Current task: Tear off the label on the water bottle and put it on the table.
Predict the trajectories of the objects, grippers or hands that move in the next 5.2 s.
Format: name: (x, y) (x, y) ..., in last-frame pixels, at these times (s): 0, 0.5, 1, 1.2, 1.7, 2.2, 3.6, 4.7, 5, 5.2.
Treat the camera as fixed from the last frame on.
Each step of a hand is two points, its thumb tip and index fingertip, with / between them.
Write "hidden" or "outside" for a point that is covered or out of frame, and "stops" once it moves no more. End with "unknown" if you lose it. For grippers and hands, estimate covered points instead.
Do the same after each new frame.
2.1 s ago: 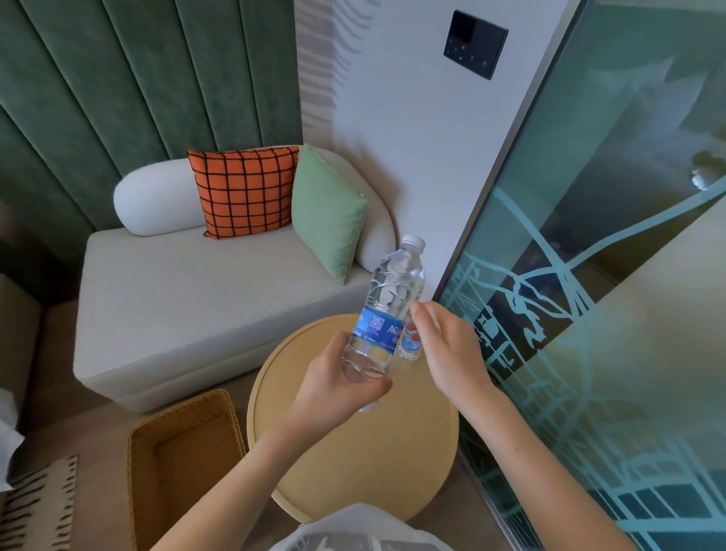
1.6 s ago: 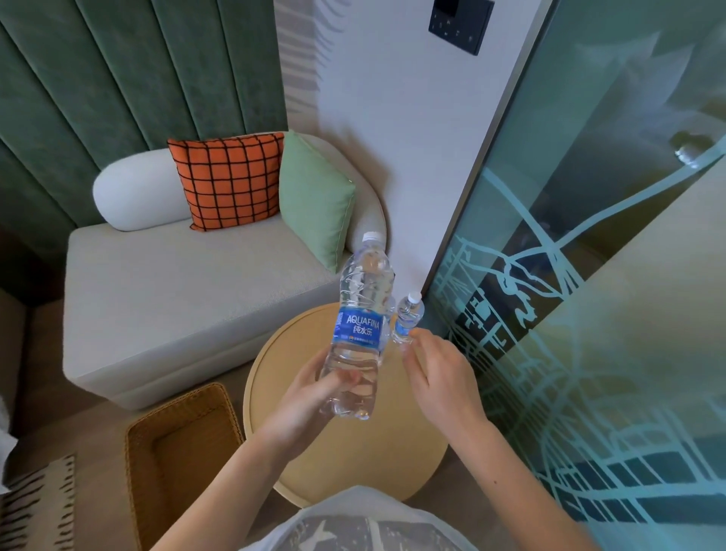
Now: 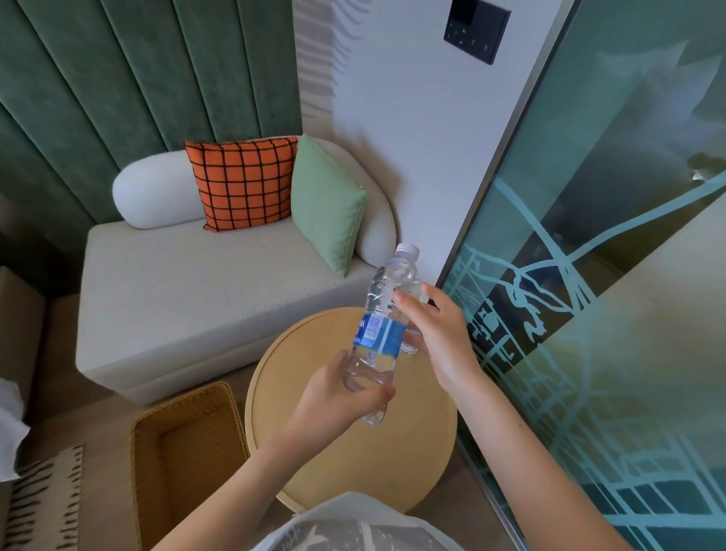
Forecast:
clear water bottle with white cap: (383, 327) (386, 321) (387, 330) (389, 331) (388, 329) (392, 333) (392, 349) (391, 328) (387, 328) (383, 328)
blue plastic bottle label: (380, 334) (382, 325) (386, 333) (387, 334) (386, 336) (389, 341) (382, 352) (389, 340) (387, 339) (383, 341)
left hand: (389, 391)/(376, 366) (389, 379)/(387, 367) (392, 388)/(387, 385) (393, 389)/(390, 385) (389, 346)/(365, 324) (372, 341)/(372, 345) (348, 343)/(348, 348) (373, 356)/(368, 342) (395, 384)/(378, 357) (389, 385)/(375, 362)
right hand: (393, 295)/(405, 287) (394, 320)/(382, 300) (404, 303)/(389, 310) (406, 296)/(390, 290) (392, 296)/(391, 286) (390, 296)/(398, 284) (409, 305)/(396, 295) (402, 290)/(395, 275) (393, 289)/(389, 281) (385, 286)/(385, 288)

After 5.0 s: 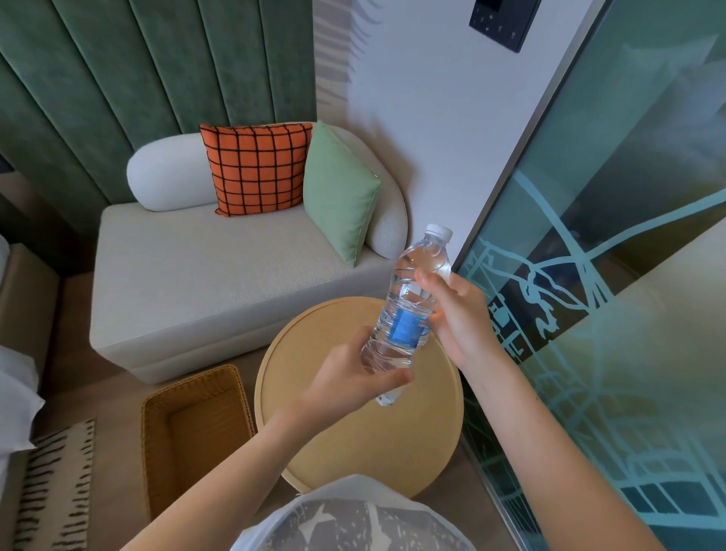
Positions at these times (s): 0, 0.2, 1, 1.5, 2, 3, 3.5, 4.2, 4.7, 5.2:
clear water bottle with white cap: (406, 316) (402, 316) (366, 305) (355, 314) (361, 318) (332, 308) (334, 303) (315, 310) (314, 318) (298, 328)
blue plastic bottle label: (405, 327) (401, 329) (389, 324) (382, 335) (382, 343) (392, 353) (378, 380) (348, 394) (343, 397) (344, 399)
left hand: (412, 372)/(394, 345) (406, 372)/(391, 350) (374, 358)/(367, 336) (365, 363)/(354, 347) (366, 370)/(354, 352) (351, 362)/(342, 328) (342, 351)/(335, 327) (320, 346)/(312, 327) (316, 351)/(309, 328) (310, 354)/(302, 334)
right hand: (414, 277)/(409, 269) (407, 274)/(404, 276) (404, 318)/(399, 310) (399, 331)/(391, 323) (381, 329)/(379, 327) (400, 336)/(397, 338) (383, 365)/(380, 366) (352, 388)/(348, 387) (349, 397)/(345, 394) (353, 396)/(349, 392)

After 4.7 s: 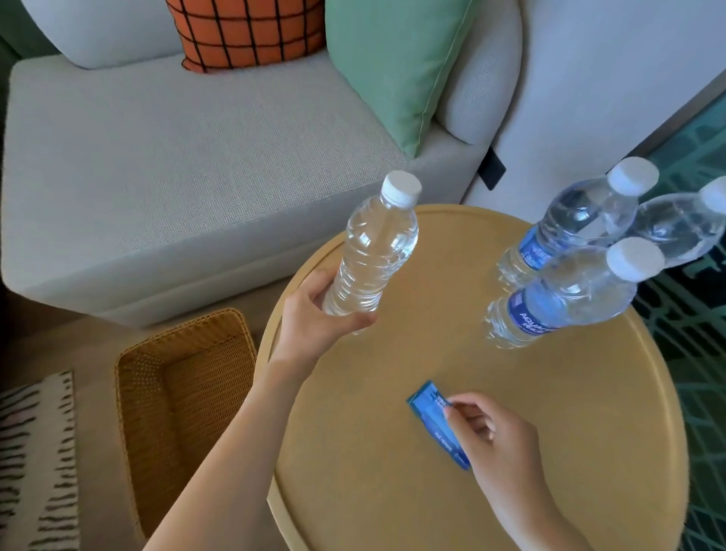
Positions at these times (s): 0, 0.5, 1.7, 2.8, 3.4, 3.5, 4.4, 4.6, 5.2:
clear water bottle with white cap: (373, 250) (338, 273) (343, 288) stops
blue plastic bottle label: (438, 421) (438, 421) (455, 431) stops
left hand: (376, 320)/(357, 271) (363, 325)/(343, 284) unknown

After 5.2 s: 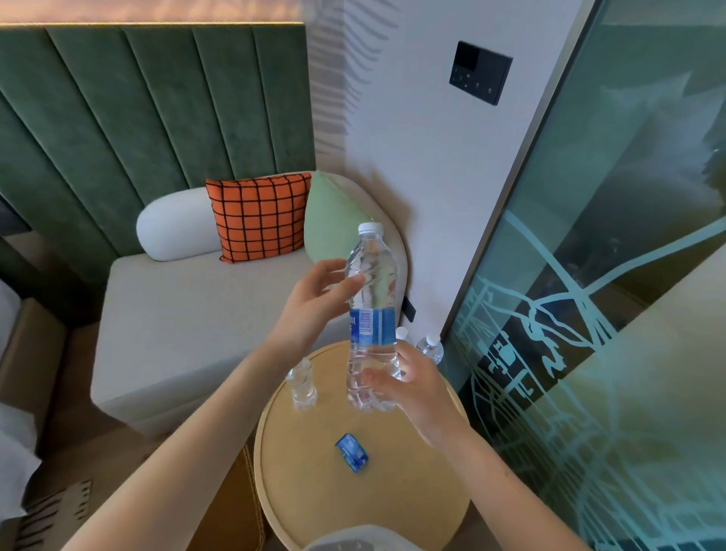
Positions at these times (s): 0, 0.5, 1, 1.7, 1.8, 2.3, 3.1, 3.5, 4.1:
clear water bottle with white cap: (372, 317) (378, 310) (379, 310) (385, 314) (385, 315) (375, 321) (369, 332) (359, 338) (353, 342)
blue plastic bottle label: (372, 326) (379, 321) (381, 324) (372, 324) (371, 324) (359, 325) (352, 331) (352, 334) (362, 339)
left hand: (362, 280)/(357, 269) (390, 316)/(355, 316) (362, 324)/(364, 330) (332, 319)/(333, 327) (328, 318)/(329, 325) (313, 317)/(312, 323) (310, 327)/(310, 330) (311, 324)/(311, 327) (319, 331)/(320, 334)
right hand: (361, 373)/(364, 345) (354, 369)/(379, 340) (353, 366)/(379, 336) (372, 375)/(381, 347) (372, 375)/(381, 348) (369, 381)/(368, 354) (364, 392)/(378, 347) (355, 397)/(356, 367) (351, 410)/(357, 357)

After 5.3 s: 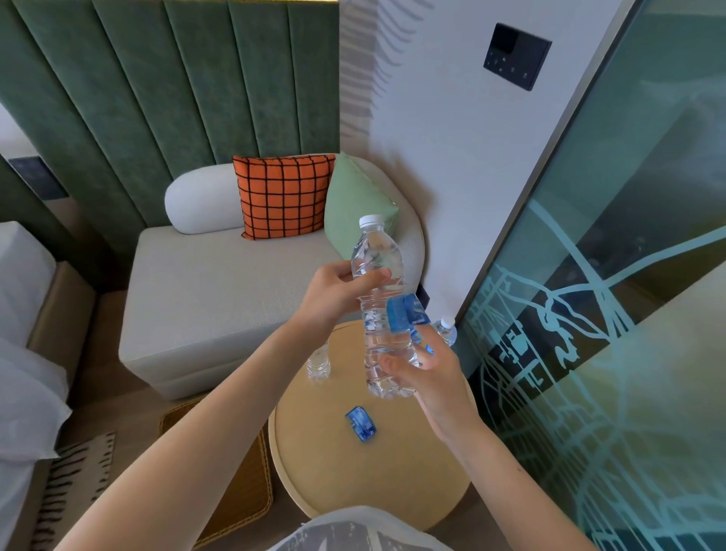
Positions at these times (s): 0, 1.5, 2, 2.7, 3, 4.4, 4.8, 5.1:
clear water bottle with white cap: (382, 307) (358, 316) (349, 316) (338, 310) (323, 314) (304, 373) (309, 374) (310, 374)
blue plastic bottle label: (408, 314) (386, 328) (379, 325) (381, 326) (399, 347) (365, 419) stops
left hand: (385, 273)/(383, 274) (369, 288)/(363, 277) (358, 286)/(355, 279) (337, 277)/(336, 275) (330, 291)/(321, 280) (317, 384)/(295, 366) (321, 384)/(300, 365) (324, 386)/(302, 363)
right hand: (377, 361)/(386, 320) (390, 314)/(388, 312) (388, 319)/(385, 320) (388, 335)/(387, 330) (402, 341)/(397, 337) (369, 417)/(367, 408) (370, 424)/(370, 415) (365, 429)/(370, 419)

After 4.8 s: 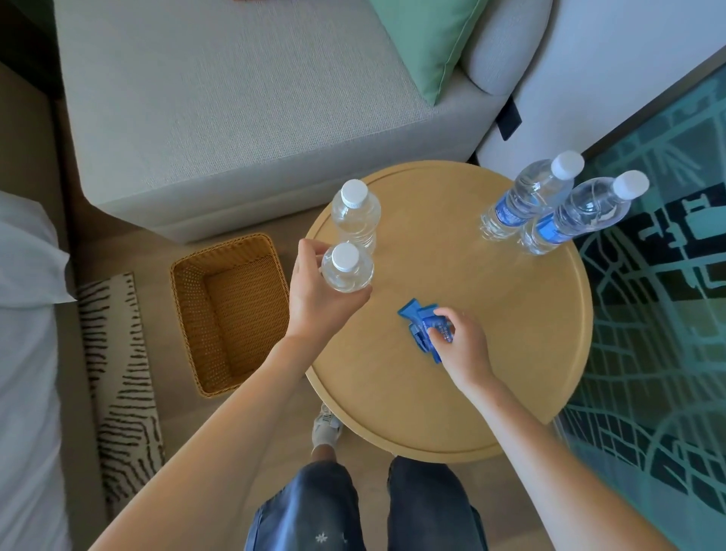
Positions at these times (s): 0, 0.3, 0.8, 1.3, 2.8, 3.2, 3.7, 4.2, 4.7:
water bottle with blue label: (529, 197) (529, 197) (529, 197) (529, 197) (547, 186) (529, 223) (638, 252) hidden hidden
left hand: (370, 287)/(332, 255) (374, 290)/(335, 251) (360, 333)/(353, 317) (434, 378)/(430, 349) (560, 213)/(539, 171) (542, 249)/(520, 208) (657, 289)/(619, 201) unknown
right hand: (434, 330)/(434, 316) (427, 336)/(434, 321) (451, 334)/(457, 320) (480, 365)/(486, 352) (561, 288)/(569, 275) (553, 316)/(562, 302) (602, 360)/(611, 334) outside unknown

